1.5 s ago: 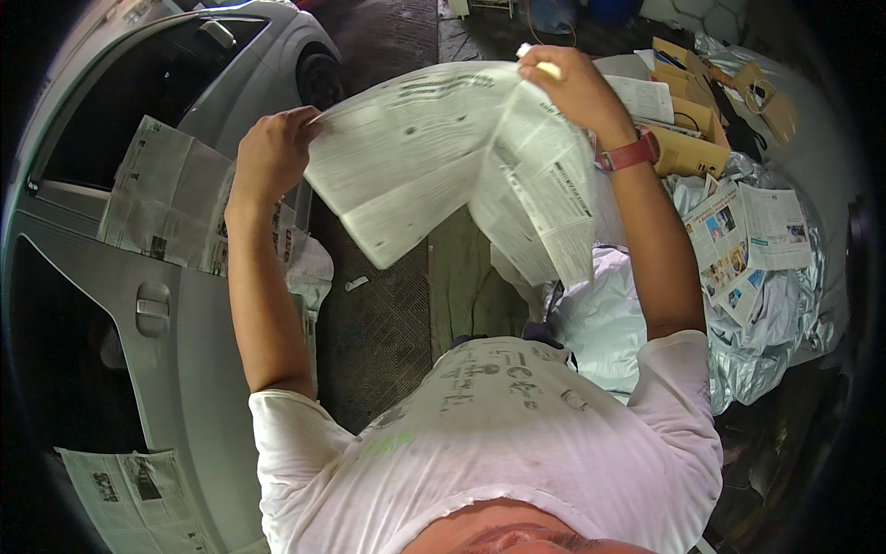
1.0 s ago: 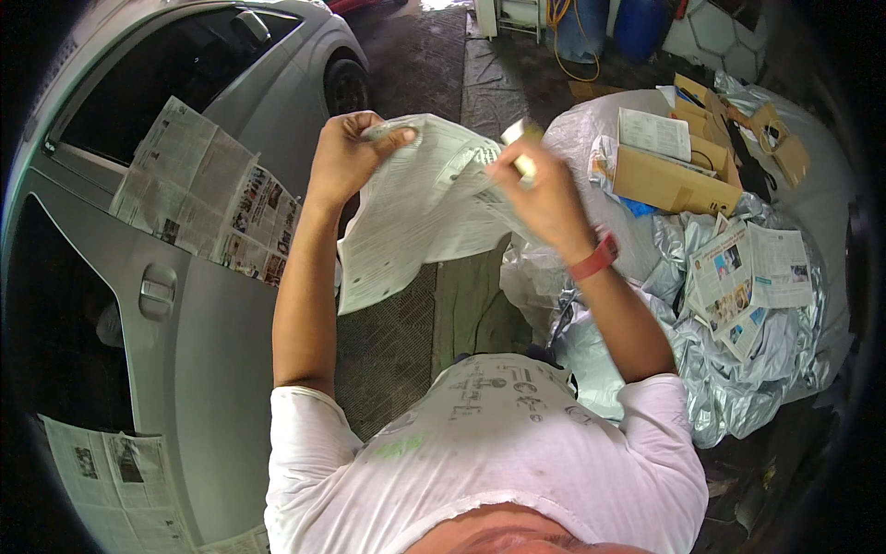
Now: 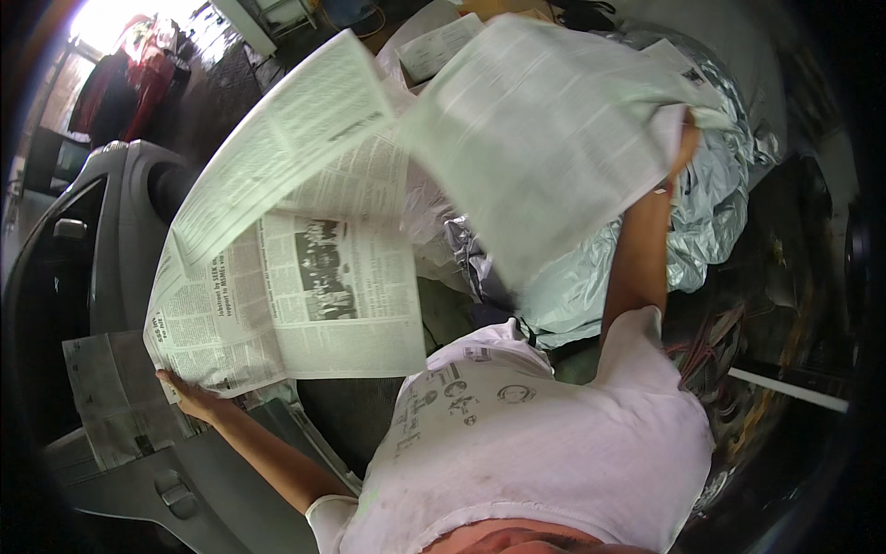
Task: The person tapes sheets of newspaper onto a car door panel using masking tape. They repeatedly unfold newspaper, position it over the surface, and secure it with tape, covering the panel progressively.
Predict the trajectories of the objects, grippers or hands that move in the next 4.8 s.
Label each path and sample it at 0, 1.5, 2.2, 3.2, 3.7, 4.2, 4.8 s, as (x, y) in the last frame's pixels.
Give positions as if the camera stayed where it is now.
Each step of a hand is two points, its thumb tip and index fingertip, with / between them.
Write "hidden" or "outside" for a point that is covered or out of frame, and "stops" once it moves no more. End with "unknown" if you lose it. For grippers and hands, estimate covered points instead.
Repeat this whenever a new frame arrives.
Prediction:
newspaper sheet with headline and group photo: (284, 249) (279, 465) (257, 486) (197, 535) (178, 541) (175, 548) (174, 535)
masking tape roll: hidden (255, 315) (150, 356) (110, 385) hidden hidden (68, 466)
left hand: (159, 368)/(170, 364) (234, 501)/(239, 514) outside unknown
right hand: (674, 108)/(665, 103) (269, 355)/(239, 348) (180, 375)/(171, 374) (123, 399)/(97, 387) unknown

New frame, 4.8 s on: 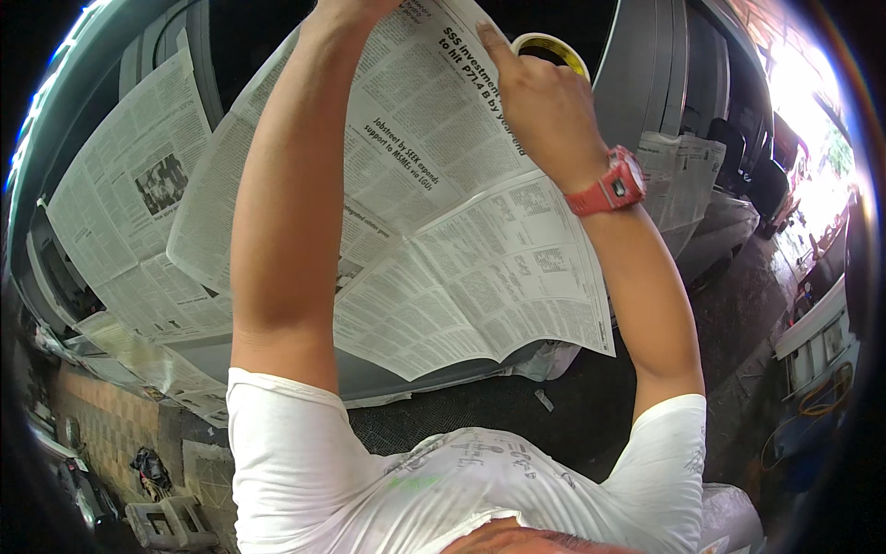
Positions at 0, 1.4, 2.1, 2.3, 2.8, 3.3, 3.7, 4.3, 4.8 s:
newspaper sheet with headline and group photo: (415, 222) (450, 233) (424, 217) (424, 220) (420, 213) (411, 206) (562, 347) (677, 345) (612, 367)
masking tape roll: (551, 62) (600, 246) (586, 279) (593, 280) (588, 270) (594, 300) (615, 419) (657, 398) (730, 351)
left hand: outside (524, 159)/(520, 88) (526, 197)/(546, 147) (525, 195)/(545, 146) (553, 217)/(570, 173) (594, 274)/(585, 267) (681, 367)/(688, 357) (674, 214)/(675, 180) (611, 345)/(654, 310)
right hand: (514, 81)/(493, 33) (593, 244)/(596, 237) (585, 279)/(591, 253) (591, 277)/(594, 259) (588, 263)/(581, 263) (598, 294)/(588, 291) (640, 401)/(633, 398) (664, 452)/(669, 450) (650, 357)/(684, 317)

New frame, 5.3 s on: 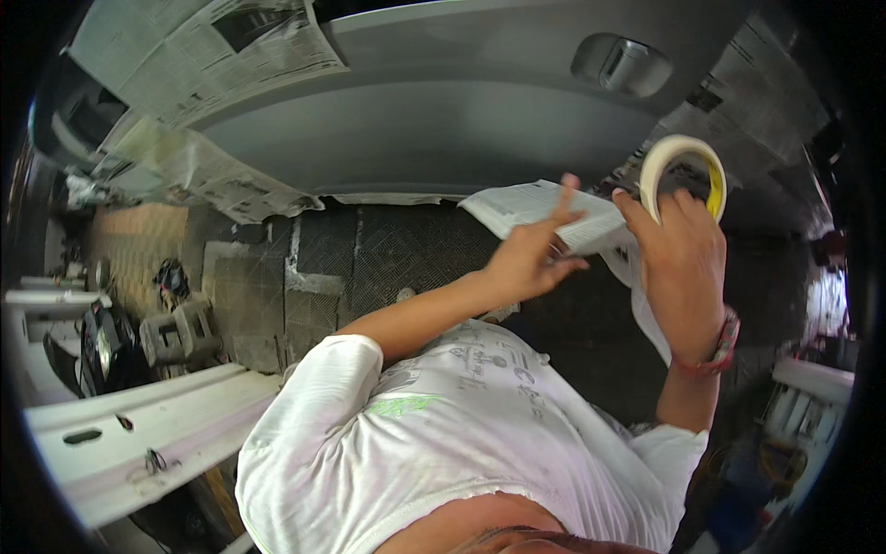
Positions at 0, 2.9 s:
newspaper sheet with headline and group photo: (568, 222) outside
masking tape roll: (682, 181) (368, 71)
left hand: (572, 261)/(577, 185) (574, 45)/(598, 55)
right hand: (641, 229)/(628, 191) (354, 45)/(358, 47)

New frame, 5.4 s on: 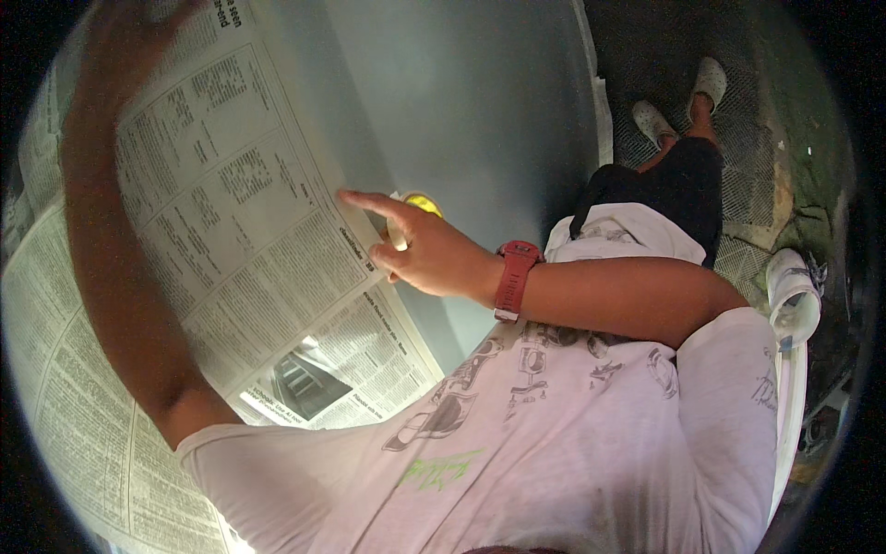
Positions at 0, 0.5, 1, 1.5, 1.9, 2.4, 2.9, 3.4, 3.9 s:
newspaper sheet with headline and group photo: hidden (223, 219) (226, 230) (224, 230) (193, 200) (251, 55) (171, 129) stops
masking tape roll: (414, 217) (427, 220) (411, 240) (408, 235) (481, 140) hidden hidden hidden hidden
right hand: (371, 244)/(349, 200) (382, 241)/(388, 226) (374, 251)/(388, 244) (366, 241)/(396, 235) (437, 143)/(460, 146) unknown

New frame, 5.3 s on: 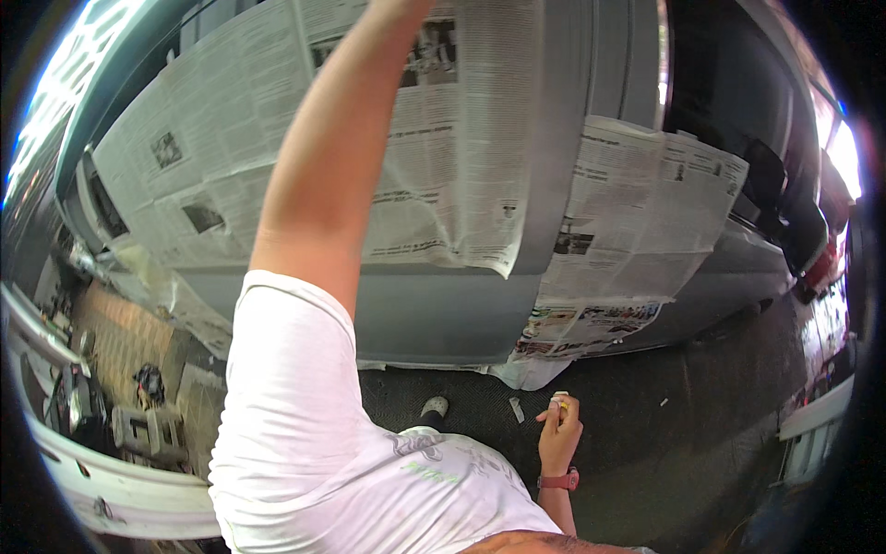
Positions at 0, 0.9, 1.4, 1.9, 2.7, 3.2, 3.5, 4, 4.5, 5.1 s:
masking tape roll: (561, 403) (344, 332) (398, 389) (316, 332) (267, 281) (266, 277) (270, 289) (304, 337) (303, 301) (314, 254)
left hand: outside (289, 232)/(282, 231) (191, 53)/(174, 45) unknown
right hand: (555, 404)/(555, 399) (329, 349)/(332, 342) (389, 393)/(391, 388) (313, 340)/(333, 303) (265, 257)/(269, 265) (267, 250)/(268, 258) (272, 271)/(274, 278) (307, 317)/(304, 322) (277, 273)/(282, 278) (280, 263)/(283, 263)

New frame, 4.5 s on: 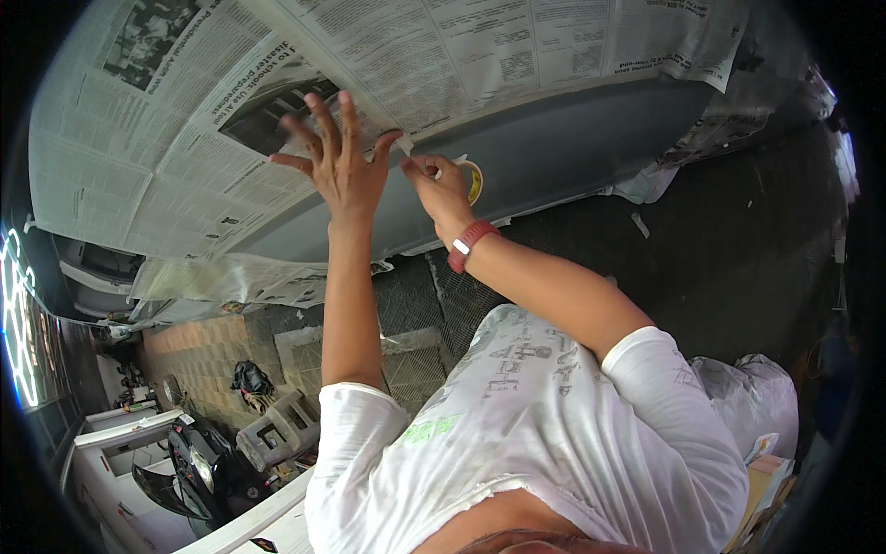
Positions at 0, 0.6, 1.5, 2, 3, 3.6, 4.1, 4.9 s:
masking tape roll: (465, 181) (473, 106) (686, 297) (703, 339) (704, 316) (621, 426) (677, 485) outside
left hand: (399, 133)/(343, 93) (403, 139)/(342, 99) (510, 127)/(465, 89) (659, 86)/(680, 57) (643, 213)/(650, 205) (624, 191)/(615, 184) (729, 285)/(730, 275) (696, 305)/(687, 296)
right hand: (405, 163)/(411, 167) (415, 144)/(424, 141) (666, 286)/(680, 275) (695, 319)/(704, 317) (696, 304)/(703, 300) (641, 414)/(640, 410) (689, 471)/(691, 475) (710, 545)/(712, 553)

